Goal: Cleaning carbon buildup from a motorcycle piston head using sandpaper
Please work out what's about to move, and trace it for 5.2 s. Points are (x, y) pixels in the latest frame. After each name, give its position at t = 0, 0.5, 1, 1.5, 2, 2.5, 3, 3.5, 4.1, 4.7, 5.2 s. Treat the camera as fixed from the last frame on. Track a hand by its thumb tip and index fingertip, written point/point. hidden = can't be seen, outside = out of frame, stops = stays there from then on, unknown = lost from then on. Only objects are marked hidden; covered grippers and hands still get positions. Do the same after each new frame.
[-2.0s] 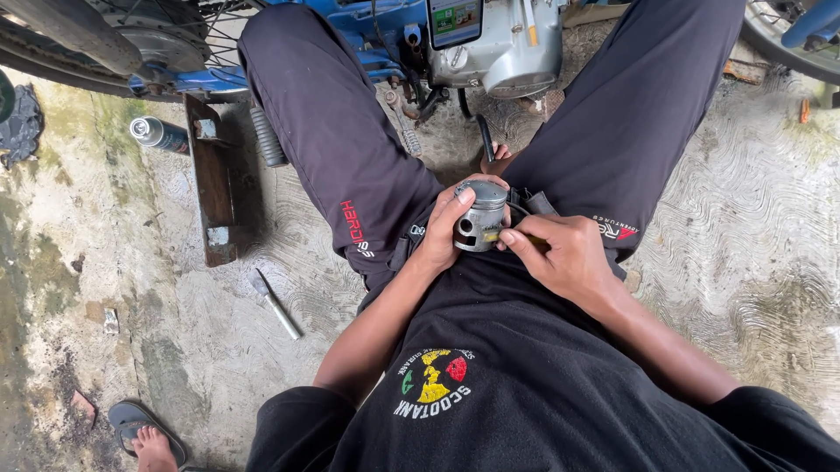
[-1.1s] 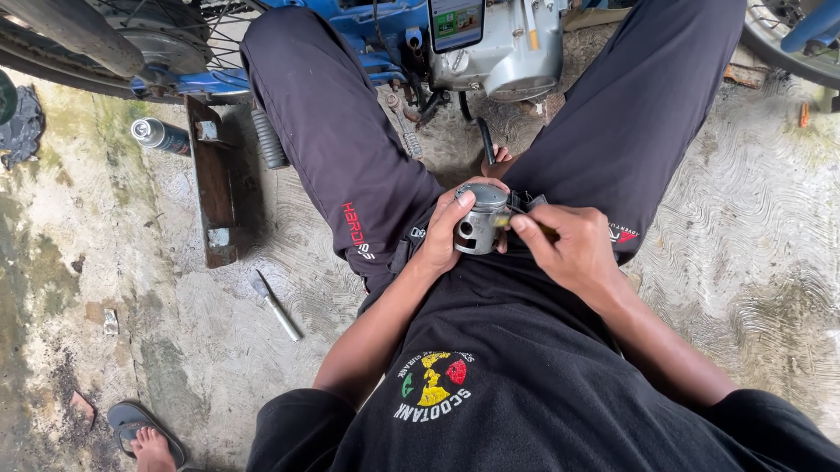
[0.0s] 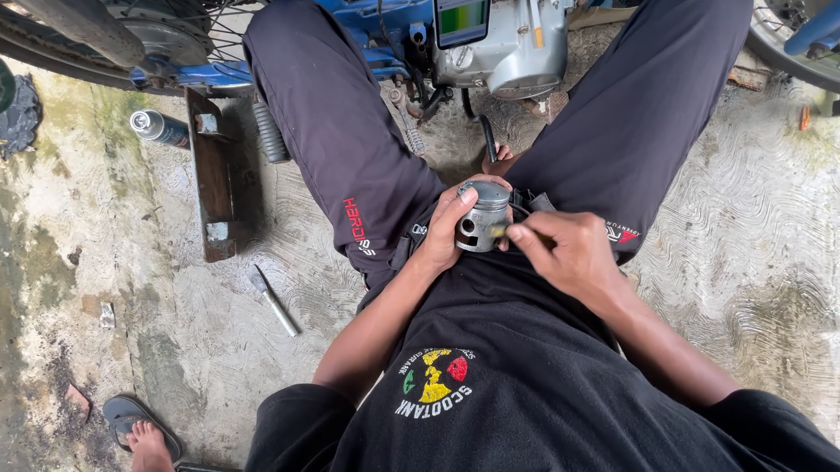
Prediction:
folded yellowish sandpaper strip: (500, 232) (497, 233) (506, 216) (502, 229) (497, 236) (504, 220) (497, 233) (489, 246) (503, 225) (489, 246) (508, 221)
right hand: (510, 227)/(525, 248) (507, 228)/(523, 250) (519, 214)/(531, 238) (510, 225)/(531, 248) (507, 232)/(528, 258) (518, 216)/(534, 246) (506, 229)/(521, 252) (500, 240)/(521, 261) (515, 219)/(532, 247) (500, 241)/(517, 259) (520, 218)/(541, 247)

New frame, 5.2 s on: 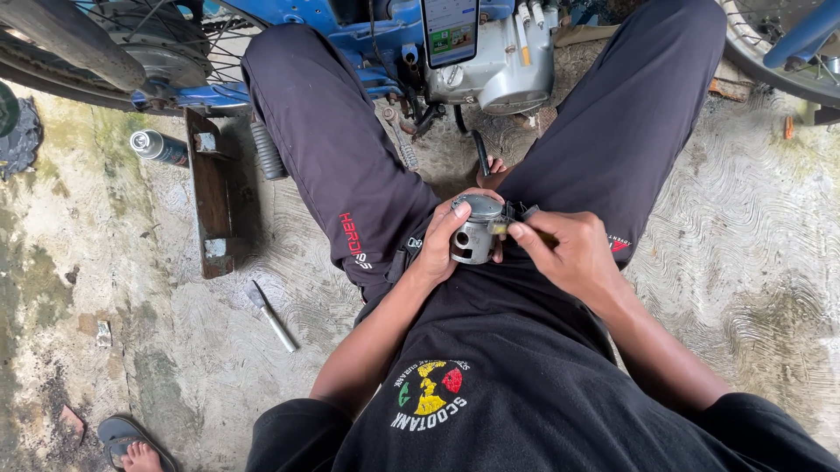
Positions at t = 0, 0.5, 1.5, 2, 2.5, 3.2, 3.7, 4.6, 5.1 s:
folded yellowish sandpaper strip: (501, 228) (487, 251) (490, 244) (485, 262) (492, 250) (478, 265) (500, 237) (491, 248) (490, 253)
right hand: (513, 225)/(534, 253) (494, 243)/(517, 267) (499, 238)/(522, 263) (496, 254)/(517, 273) (501, 244)/(520, 266) (486, 256)/(508, 273) (511, 233)/(530, 255) (500, 242)/(518, 262) (500, 246)/(518, 265)

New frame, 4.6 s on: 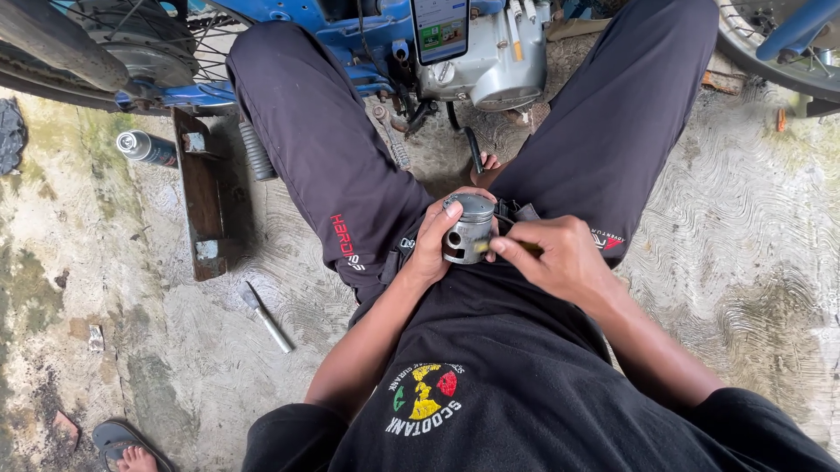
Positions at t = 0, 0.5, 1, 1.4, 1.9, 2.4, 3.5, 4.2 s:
folded yellowish sandpaper strip: (484, 245) (484, 251) (496, 225) (493, 229) (483, 244) (493, 227) stops
right hand: (493, 240)/(512, 259) (493, 243)/(512, 262) (509, 219)/(523, 245) (505, 225)/(520, 246) (493, 237)/(509, 256) (507, 222)/(521, 246) stops

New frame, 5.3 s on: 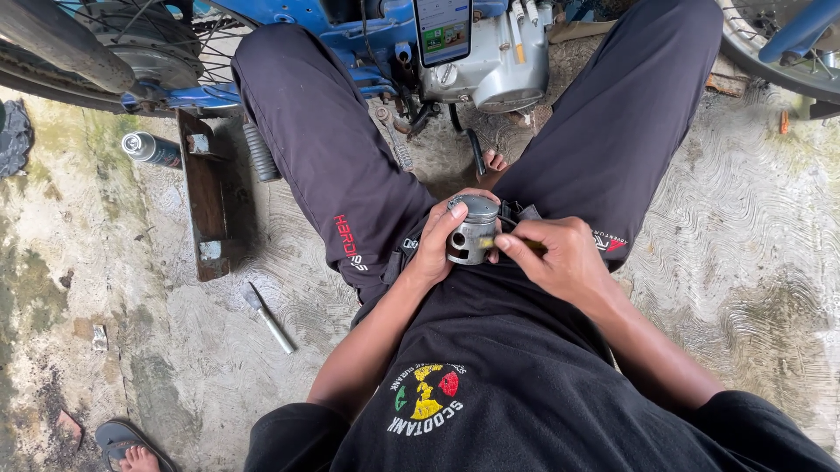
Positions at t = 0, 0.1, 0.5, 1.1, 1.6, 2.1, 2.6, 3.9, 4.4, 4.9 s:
folded yellowish sandpaper strip: (488, 243) (496, 225) (491, 236) (490, 231) (486, 253) (499, 227) (492, 241) (490, 245) (497, 226) (492, 241)
right hand: (497, 238)/(517, 260) (509, 221)/(525, 247) (504, 230)/(520, 255) (504, 226)/(520, 250) (497, 245)/(514, 265) (512, 223)/(528, 248) (502, 237)/(521, 259) (499, 241)/(519, 263) (510, 221)/(527, 248) (504, 235)/(521, 258)

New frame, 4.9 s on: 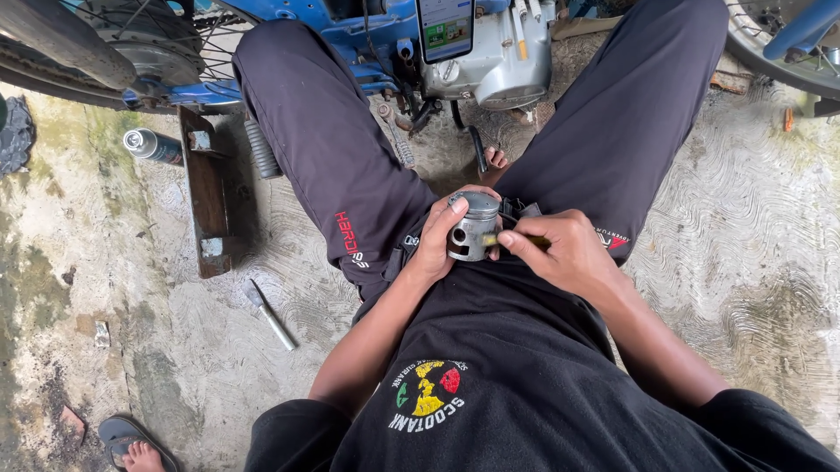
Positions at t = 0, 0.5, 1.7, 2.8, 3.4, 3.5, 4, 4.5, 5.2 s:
folded yellowish sandpaper strip: (492, 240) (491, 238) (498, 220) (498, 226) (488, 248) (494, 231) (493, 230) (484, 251) (485, 241)
right hand: (504, 234)/(521, 257) (503, 233)/(520, 254) (511, 215)/(527, 240) (509, 226)/(526, 249) (498, 241)/(517, 261) (505, 230)/(522, 250) (505, 227)/(526, 250) (491, 243)/(514, 263) (493, 239)/(517, 259)

